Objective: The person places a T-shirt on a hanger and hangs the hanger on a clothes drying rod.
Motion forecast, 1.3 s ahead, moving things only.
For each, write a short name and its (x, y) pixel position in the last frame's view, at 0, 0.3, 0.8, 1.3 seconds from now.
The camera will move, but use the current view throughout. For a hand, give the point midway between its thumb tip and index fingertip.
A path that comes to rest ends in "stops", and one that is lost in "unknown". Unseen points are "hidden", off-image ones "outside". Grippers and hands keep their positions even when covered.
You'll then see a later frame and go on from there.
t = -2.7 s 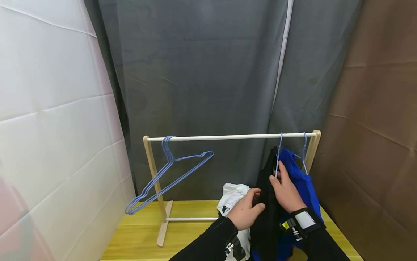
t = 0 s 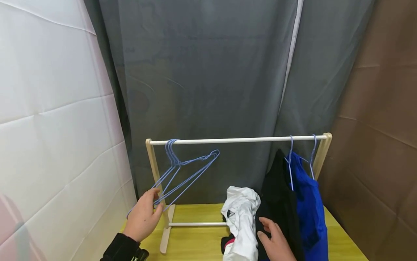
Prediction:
blue wire hanger: (182, 175) (182, 177) (185, 177) (191, 181)
left hand: (166, 196) (172, 202) (178, 202) (184, 208)
right hand: (264, 225) (264, 227) (262, 232) (260, 234)

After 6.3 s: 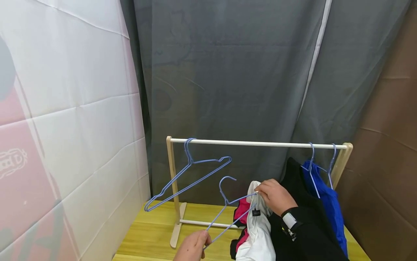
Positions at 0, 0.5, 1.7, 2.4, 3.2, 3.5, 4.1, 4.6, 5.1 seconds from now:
white T-shirt: (259, 228) (260, 229) (255, 231) (253, 232) (254, 228) (253, 229) (248, 231) stops
blue wire hanger: (230, 212) (233, 213) (240, 209) (247, 204) (255, 195) (256, 195) (261, 197) stops
left hand: (213, 238) (215, 240) (224, 231) (223, 224) (244, 229) (241, 230) (226, 229) (216, 226) (218, 222)
right hand: (262, 192) (267, 191) (245, 202) (248, 198) (257, 186) (258, 187) (264, 189) stops

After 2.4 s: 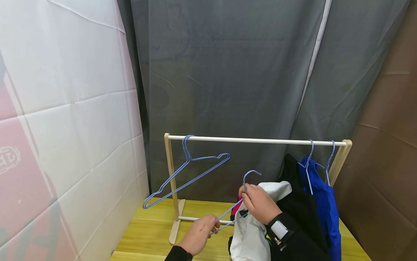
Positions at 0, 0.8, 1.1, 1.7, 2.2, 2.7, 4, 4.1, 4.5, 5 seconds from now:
white T-shirt: (251, 229) (251, 225) (252, 226) (246, 229) (242, 229) (244, 229) (249, 233) (249, 233) (249, 231) (249, 228)
blue wire hanger: (246, 202) (253, 192) (255, 193) (260, 195) (263, 196) (261, 197) (254, 198) stops
left hand: (221, 221) (242, 226) (240, 227) (224, 226) (214, 223) (216, 219) (237, 219) (237, 219) (235, 218) (233, 216)
right hand: (246, 195) (256, 184) (257, 185) (262, 186) (265, 186) (263, 189) (252, 192) (251, 191) (255, 191) (269, 187)

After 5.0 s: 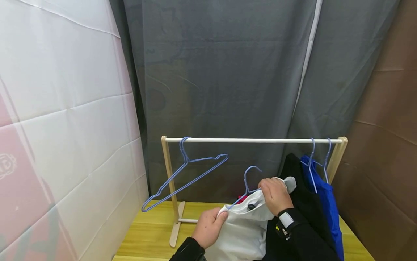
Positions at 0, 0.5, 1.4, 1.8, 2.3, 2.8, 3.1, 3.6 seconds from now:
white T-shirt: (246, 228) (249, 218) (272, 198) (282, 186) (285, 190) (284, 206) stops
blue wire hanger: (249, 198) (248, 190) (279, 173) (292, 167) (299, 170) stops
left hand: (232, 216) (235, 213) (276, 207) (292, 196) (303, 199) (297, 208) (282, 213) (241, 208)
right hand: (267, 187) (268, 177) (275, 168) (289, 161) (296, 164) (299, 166) (305, 169) (282, 170)

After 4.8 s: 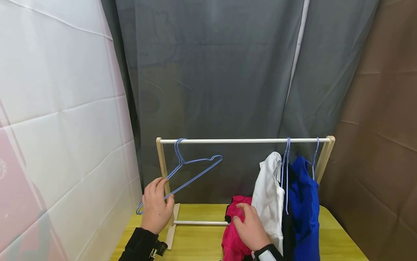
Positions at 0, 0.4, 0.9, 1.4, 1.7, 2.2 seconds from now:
left hand: (174, 189) (170, 188) (169, 192) (177, 197) (179, 195) (183, 191)
right hand: (240, 211) (245, 216) (250, 216) stops

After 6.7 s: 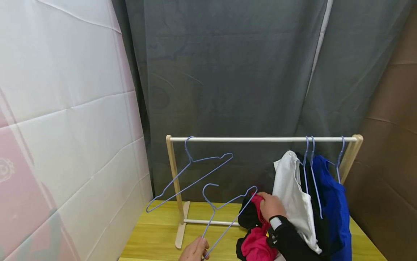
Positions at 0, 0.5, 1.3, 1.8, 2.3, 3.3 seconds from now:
blue wire hanger: (220, 216) (222, 222) (233, 221) (230, 218) (234, 213) (245, 211)
left hand: (212, 245) (210, 249) (221, 246) (217, 243) (222, 239) (229, 238)
right hand: (265, 198) (270, 191) (264, 196) (257, 201) (242, 203) (241, 204)

